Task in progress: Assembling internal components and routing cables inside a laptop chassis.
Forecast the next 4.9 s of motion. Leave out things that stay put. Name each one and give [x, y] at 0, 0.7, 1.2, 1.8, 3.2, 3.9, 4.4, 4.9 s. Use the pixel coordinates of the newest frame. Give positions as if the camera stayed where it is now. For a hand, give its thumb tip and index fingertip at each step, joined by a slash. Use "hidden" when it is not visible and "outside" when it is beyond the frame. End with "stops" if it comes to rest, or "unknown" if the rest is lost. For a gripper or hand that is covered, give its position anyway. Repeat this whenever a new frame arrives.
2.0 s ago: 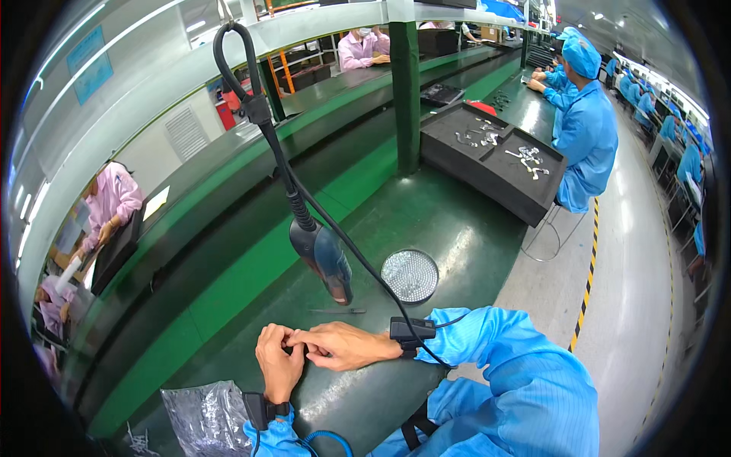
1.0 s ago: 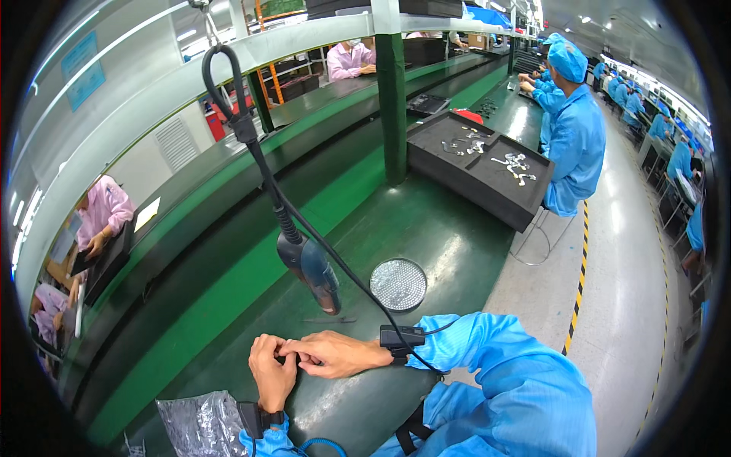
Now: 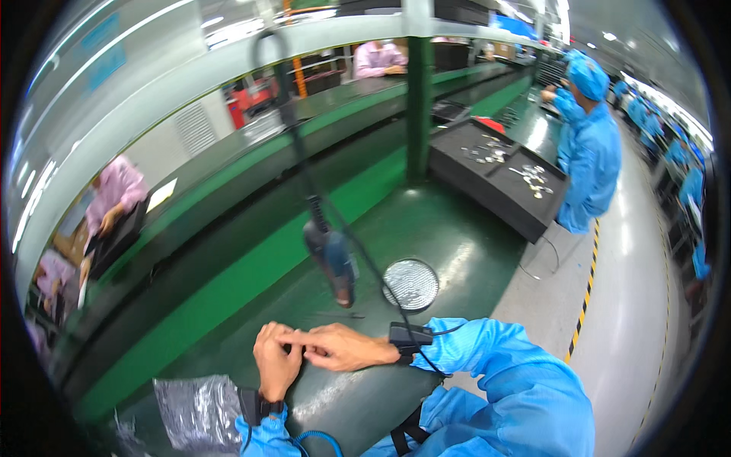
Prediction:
left hand: [297, 334]/[291, 338] [314, 326]/[302, 330] [310, 324]/[300, 329] [304, 323]/[297, 327] [321, 333]/[318, 324] [413, 363]/[406, 365] [414, 355]/[400, 359] [376, 351]/[373, 351]
right hand: [311, 356]/[279, 328] [325, 342]/[293, 324] [325, 339]/[294, 320] [323, 362]/[286, 329] [319, 327]/[302, 315] [340, 393]/[315, 405] [324, 415]/[329, 416] [339, 364]/[306, 367]

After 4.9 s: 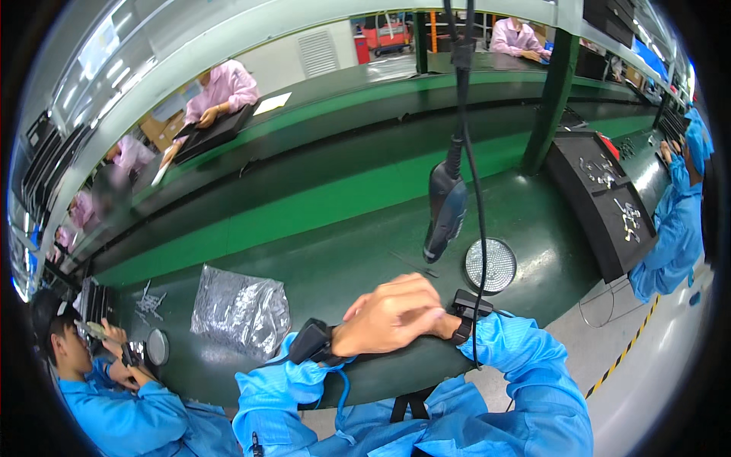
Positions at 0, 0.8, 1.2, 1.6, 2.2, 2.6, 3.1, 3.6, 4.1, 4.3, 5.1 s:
left hand: [437, 314]/[434, 314] [383, 322]/[353, 244] [373, 336]/[337, 242] unknown
right hand: [397, 312]/[364, 303] [367, 314]/[360, 241] [371, 324]/[366, 233] unknown

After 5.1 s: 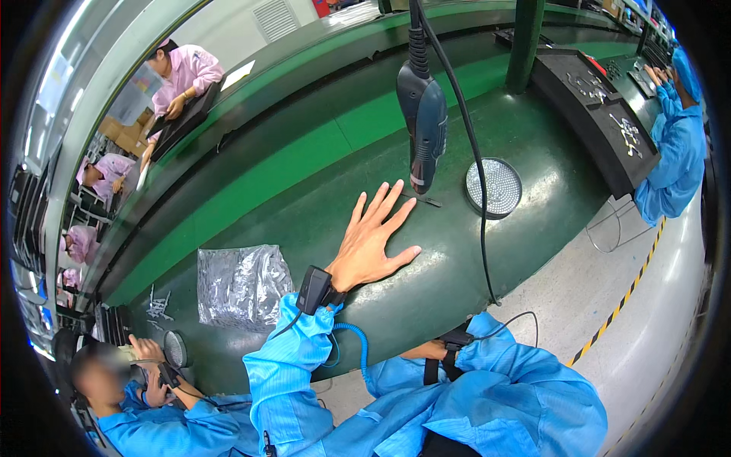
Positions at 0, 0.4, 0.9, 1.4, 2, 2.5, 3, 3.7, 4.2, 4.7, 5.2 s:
black tweezers: [423, 199] [402, 232] [318, 209] [314, 222] [309, 216] [311, 215] [308, 212] [315, 208] [328, 201] [337, 214] [332, 220]
left hand: [414, 252]/[414, 202] [393, 237]/[394, 217] [320, 218]/[317, 208] [326, 215]/[320, 214] [320, 211]/[319, 203] [321, 213]/[322, 209] [317, 211]/[320, 209] [331, 220]/[329, 205] [341, 220]/[334, 206] [342, 221]/[340, 211] [339, 221]/[334, 214]
right hand: [385, 352]/[380, 343] [370, 363]/[366, 357] [377, 361]/[373, 360] [386, 361]/[382, 360] [389, 360]/[385, 359] [389, 362]/[386, 360] [388, 361]/[384, 359] [381, 365]/[377, 363] stops

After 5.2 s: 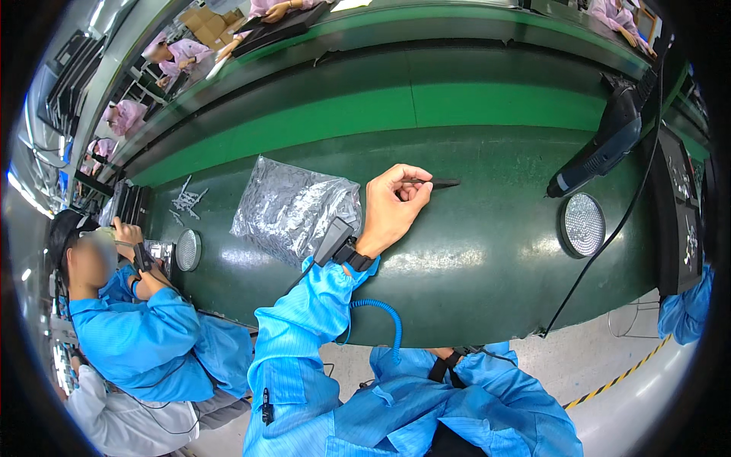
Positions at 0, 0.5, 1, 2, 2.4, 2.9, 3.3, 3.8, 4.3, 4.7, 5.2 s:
black tweezers: [433, 183] [443, 180] [429, 178] [451, 193] [459, 199] [455, 200] [458, 197] stops
left hand: [430, 186]/[428, 176] [433, 183]/[431, 175] [423, 179]/[424, 174] [436, 187]/[439, 181] [440, 199]/[441, 191] [438, 206]/[441, 193] [434, 200]/[435, 195] [435, 196]/[436, 192] [439, 199]/[439, 195] [437, 198]/[438, 193] [436, 193]/[439, 193]
right hand: [389, 344]/[386, 339] [388, 348]/[385, 343] [489, 371]/[481, 362] [472, 202]/[476, 195] [466, 203]/[468, 196] [467, 201]/[475, 182] [465, 202]/[475, 190] [469, 197]/[473, 186] [474, 195]/[476, 182] [475, 195]/[474, 185] [473, 197]/[472, 186]

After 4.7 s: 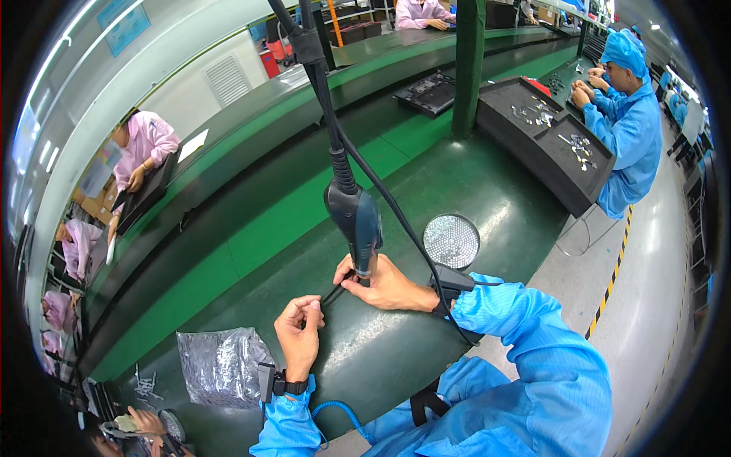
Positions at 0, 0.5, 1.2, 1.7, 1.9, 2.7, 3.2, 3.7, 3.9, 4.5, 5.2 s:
black tweezers: [335, 292] [333, 293] [334, 290] [335, 292] [335, 291] [340, 284] [338, 284] [339, 283] [332, 283] [334, 283] [381, 248]
left hand: [318, 304]/[317, 300] [313, 302]/[317, 299] [317, 303]/[315, 297] [311, 300]/[316, 295] [312, 301]/[317, 296] [314, 300]/[317, 292] [316, 300]/[317, 291] [313, 297]/[316, 291] [306, 296]/[311, 291] stops
right hand: [343, 285]/[338, 278] [343, 287]/[338, 280] [345, 283]/[339, 277] [342, 285]/[339, 275] [344, 286]/[341, 277] [347, 284]/[342, 273] [349, 284]/[342, 270] [348, 283]/[342, 268] [346, 283]/[343, 270] [347, 282]/[344, 270] [397, 250]/[406, 245]

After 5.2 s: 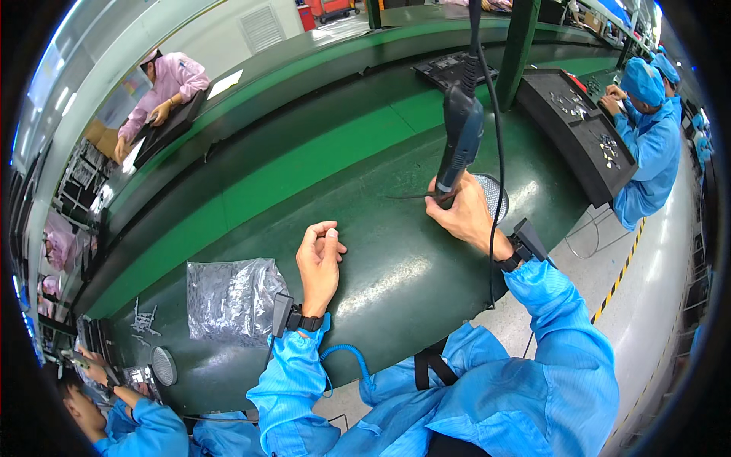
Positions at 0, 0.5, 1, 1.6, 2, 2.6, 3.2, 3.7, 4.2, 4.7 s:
black tweezers: [416, 195] [442, 226] [515, 176] [507, 180] [506, 181] [505, 177] hidden hidden hidden hidden
open laptop chassis: [452, 71] [452, 71] [452, 71] [452, 71] [452, 71] [452, 71] [435, 83] [382, 120] [363, 242] [367, 269]
left hand: [333, 231]/[335, 225] [334, 232]/[338, 227] [336, 236]/[341, 234] [338, 238]/[342, 239] [339, 239]/[342, 240] [357, 182]/[362, 179] [408, 84]/[405, 97] [334, 148]/[333, 146] [314, 290]/[300, 278] [283, 294]/[276, 288]
right hand: [431, 200]/[440, 196] [460, 234]/[463, 228] [520, 186]/[524, 183] [517, 188]/[522, 183] [515, 191]/[521, 187] [479, 120]/[480, 110] [458, 75]/[472, 75] [427, 106]/[430, 113] [442, 200]/[434, 211] [451, 227]/[445, 233]

